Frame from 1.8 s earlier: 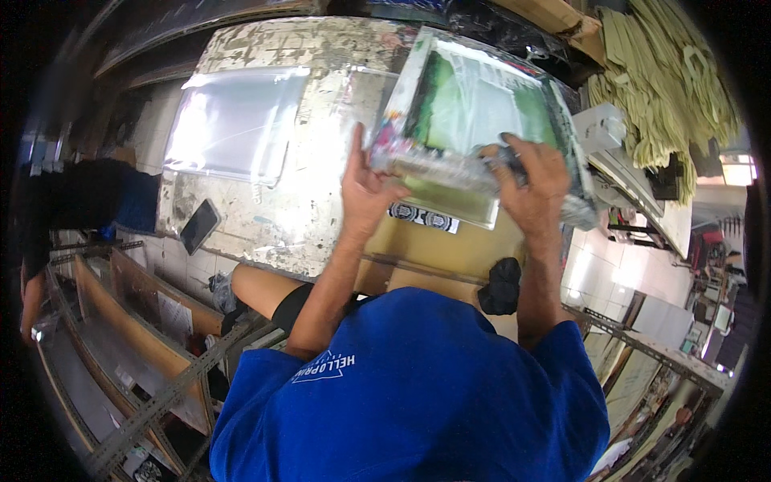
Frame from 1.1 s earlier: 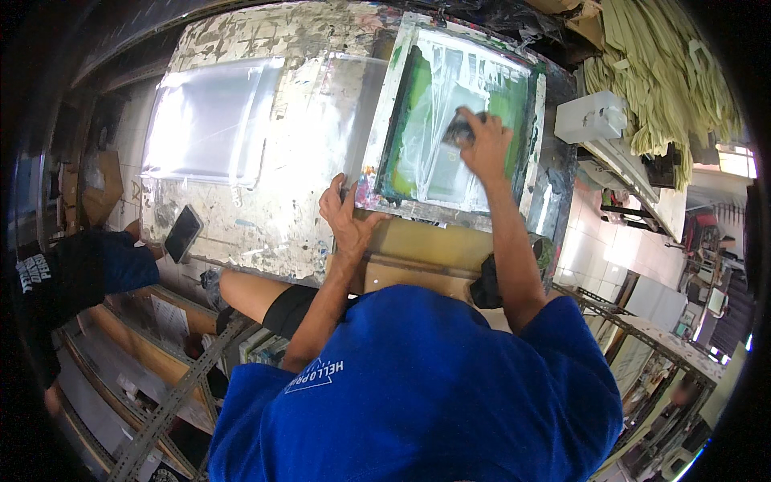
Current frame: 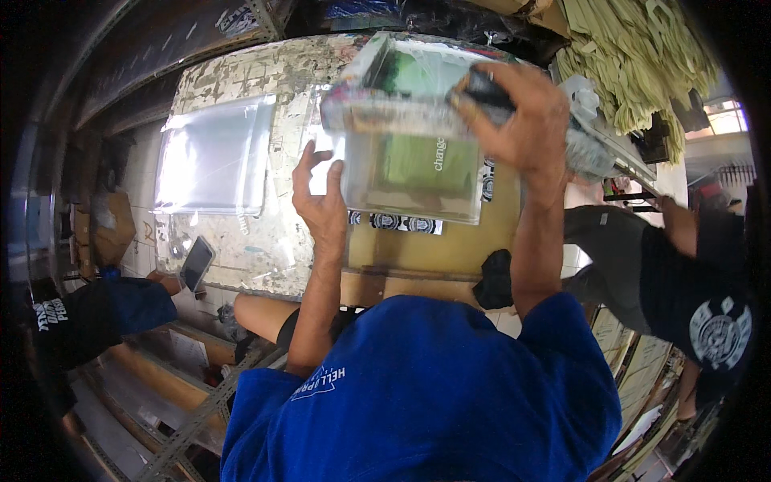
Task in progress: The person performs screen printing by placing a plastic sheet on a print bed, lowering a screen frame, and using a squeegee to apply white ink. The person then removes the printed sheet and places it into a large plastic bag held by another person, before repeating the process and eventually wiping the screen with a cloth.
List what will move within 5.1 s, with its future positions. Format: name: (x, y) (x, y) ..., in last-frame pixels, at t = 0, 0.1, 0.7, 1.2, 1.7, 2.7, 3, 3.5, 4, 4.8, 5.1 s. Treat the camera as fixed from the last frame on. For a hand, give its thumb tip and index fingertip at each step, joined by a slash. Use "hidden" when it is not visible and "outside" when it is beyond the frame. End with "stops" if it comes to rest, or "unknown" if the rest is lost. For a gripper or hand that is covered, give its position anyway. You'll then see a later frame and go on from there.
screen printing frame with green mesh: (452, 90) (441, 74) (443, 40) (462, 45) (470, 52) (419, 46) (428, 79) (442, 131) (437, 130) (444, 121) (445, 88)
small dark squeegee: (484, 89) (491, 52) (498, 12) (500, 11) (478, 14) (503, 25) (495, 75) (442, 188) (449, 113) (448, 186) (485, 87)
clear plastic sheet: (395, 163) (395, 163) (392, 154) (405, 148) (406, 141) (206, 232) hidden hidden hidden hidden hidden
left hand: (342, 165)/(313, 144) (327, 179)/(305, 168) (329, 187)/(323, 185) (310, 173)/(304, 166) (287, 178)/(284, 172) (176, 291)/(175, 298) (204, 210)/(189, 209) (385, 224)/(354, 194) (385, 228)/(354, 203) (374, 212)/(344, 187) (338, 168)/(320, 149)
right hand: (459, 101)/(480, 71) (465, 61)/(483, 31) (473, 15)/outside (473, 14)/(494, 3) (464, 27)/(481, 8) (477, 26)/(488, 9) (475, 79)/(489, 50) (438, 186)/(434, 162) (452, 125)/(448, 94) (441, 200)/(442, 172) (460, 99)/(484, 67)

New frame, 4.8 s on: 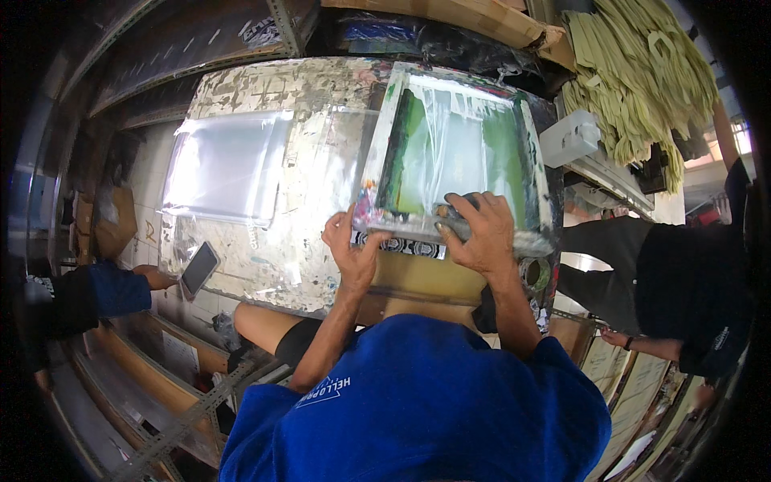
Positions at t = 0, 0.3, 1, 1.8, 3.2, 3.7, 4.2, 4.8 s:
screen printing frame with green mesh: (455, 151) (461, 121) (470, 88) (475, 85) (432, 110) (449, 156) (445, 158) (447, 163)
small dark squeegee: (455, 212) (497, 122) (514, 65) (512, 58) (511, 109) (455, 201) (450, 172) (458, 109)
clear plastic sheet: (400, 185) (400, 185) (406, 179) (342, 183) hidden hidden hidden hidden
left hand: (382, 233)/(355, 207) (352, 188)/(336, 168) (340, 201)/(333, 196) (238, 192)/(239, 187) (229, 223)/(208, 224) (394, 243)/(363, 208) (389, 250)/(363, 224) (388, 250)/(362, 222)
right hand: (448, 225)/(451, 199) (474, 132)/(497, 103) (485, 69)/(504, 52) (489, 62)/(508, 47) (490, 111)/(502, 86) (455, 201)/(454, 179) (452, 184)/(448, 151) (461, 116)/(458, 100)

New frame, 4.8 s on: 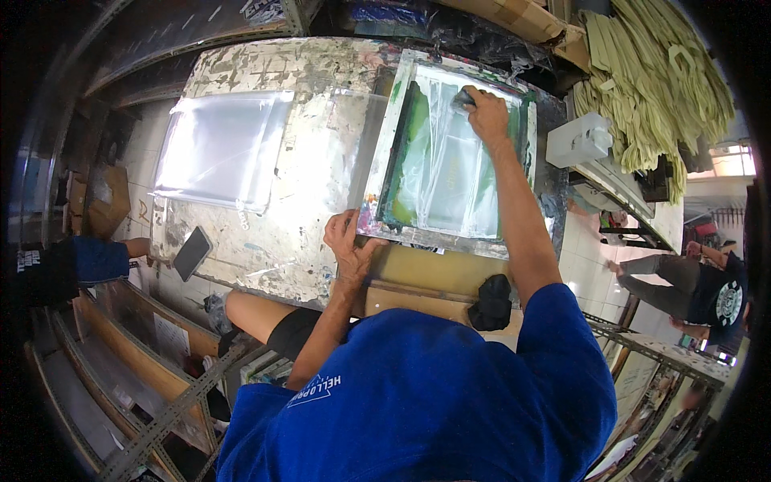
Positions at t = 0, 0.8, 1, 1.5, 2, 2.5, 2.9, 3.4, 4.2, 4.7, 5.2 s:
screen printing frame with green mesh: (451, 154) (477, 133) (484, 96) (515, 69) (508, 70) (507, 70) (505, 67) (502, 68) (514, 71) (507, 70) (466, 154)
small dark squeegee: (465, 99) (493, 157) (524, 69) hidden hidden hidden hidden hidden hidden hidden (475, 192)
clear plastic sheet: (406, 181) (406, 181) (406, 181) (409, 167) (416, 168) (288, 160) (243, 165) (213, 203) hidden hidden hidden
left hand: (386, 241)/(359, 211) (375, 180)/(340, 146) (346, 185)/(324, 170) (335, 205)/(328, 201) (308, 160)/(308, 152) (220, 172)/(218, 166) (178, 211)/(176, 206) (164, 243)/(163, 241) (355, 164)/(337, 149) (405, 118)/(398, 95) (390, 225)/(368, 194)
right hand: (467, 107)/(465, 90) (479, 163)/(501, 138) (502, 79)/(522, 63) (525, 29)/(549, 35) (522, 23)/(541, 36) (524, 18)/(548, 25) (526, 24)/(546, 34) (524, 24)/(541, 26) (529, 32)/(551, 39) (525, 33)/(542, 36) (465, 198)/(469, 175)

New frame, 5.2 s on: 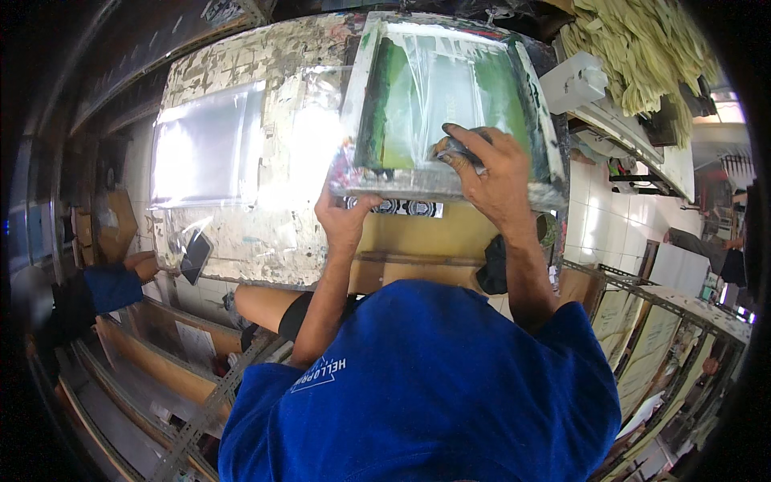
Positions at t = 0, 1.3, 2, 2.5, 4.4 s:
screen printing frame with green mesh: (446, 108) (440, 110) (462, 11) (451, 2) hidden
small dark squeegee: (460, 147) (443, 136) outside hidden hidden
left hand: (380, 195)/(353, 167) (377, 211)/(348, 187) (325, 176)/(307, 169) (326, 187)/(313, 182) (352, 194)/(350, 179)
right hand: (450, 155)/(450, 130) (444, 147)/(435, 130) outside outside unknown

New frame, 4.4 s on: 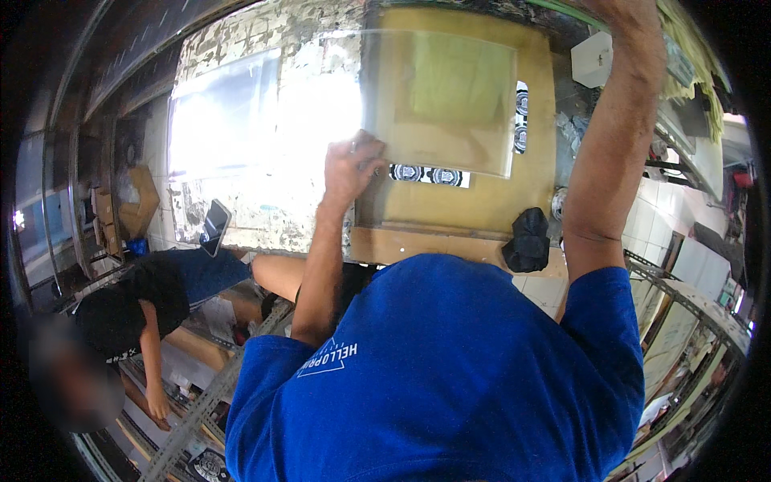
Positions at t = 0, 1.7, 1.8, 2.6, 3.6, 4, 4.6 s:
screen printing frame with green mesh: hidden (569, 10) (566, 7) (463, 83) (464, 74) (455, 23) outside
small dark squeegee: hidden hidden hidden (459, 141) (470, 112) (511, 23) outside
left hand: (373, 161)/(371, 146) (409, 152)/(393, 118) (408, 151)/(391, 117) (398, 180)/(369, 153) (394, 176)/(363, 151) (328, 135)/(308, 123) (331, 106)/(329, 103)

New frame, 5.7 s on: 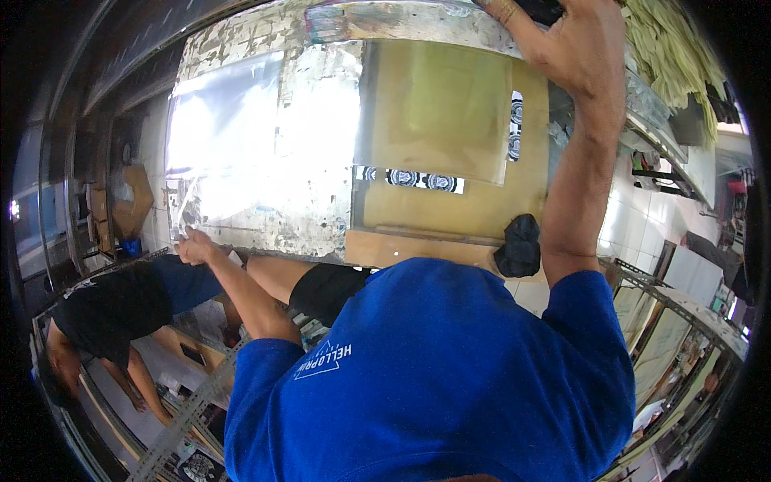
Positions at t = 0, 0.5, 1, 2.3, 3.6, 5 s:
screen printing frame with green mesh: (464, 24) (463, 76) (460, 91) (459, 2) (453, 20) (456, 81)
small dark squeegee: (530, 8) (478, 115) (453, 136) outside hidden (461, 100)
clear plastic sheet: (247, 169) hidden hidden (136, 284) hidden hidden
clear plastic sheet: (416, 111) hidden hidden (404, 110) (249, 172) hidden
left hand: (186, 224)/(185, 233) (400, 159)/(361, 117) (400, 185)/(369, 161) (340, 154)/(334, 151) (193, 215)/(189, 225) (407, 185)/(367, 155)
right hand: outside (476, 120)/(477, 89) (458, 147)/(445, 110) outside outside (470, 104)/(453, 93)

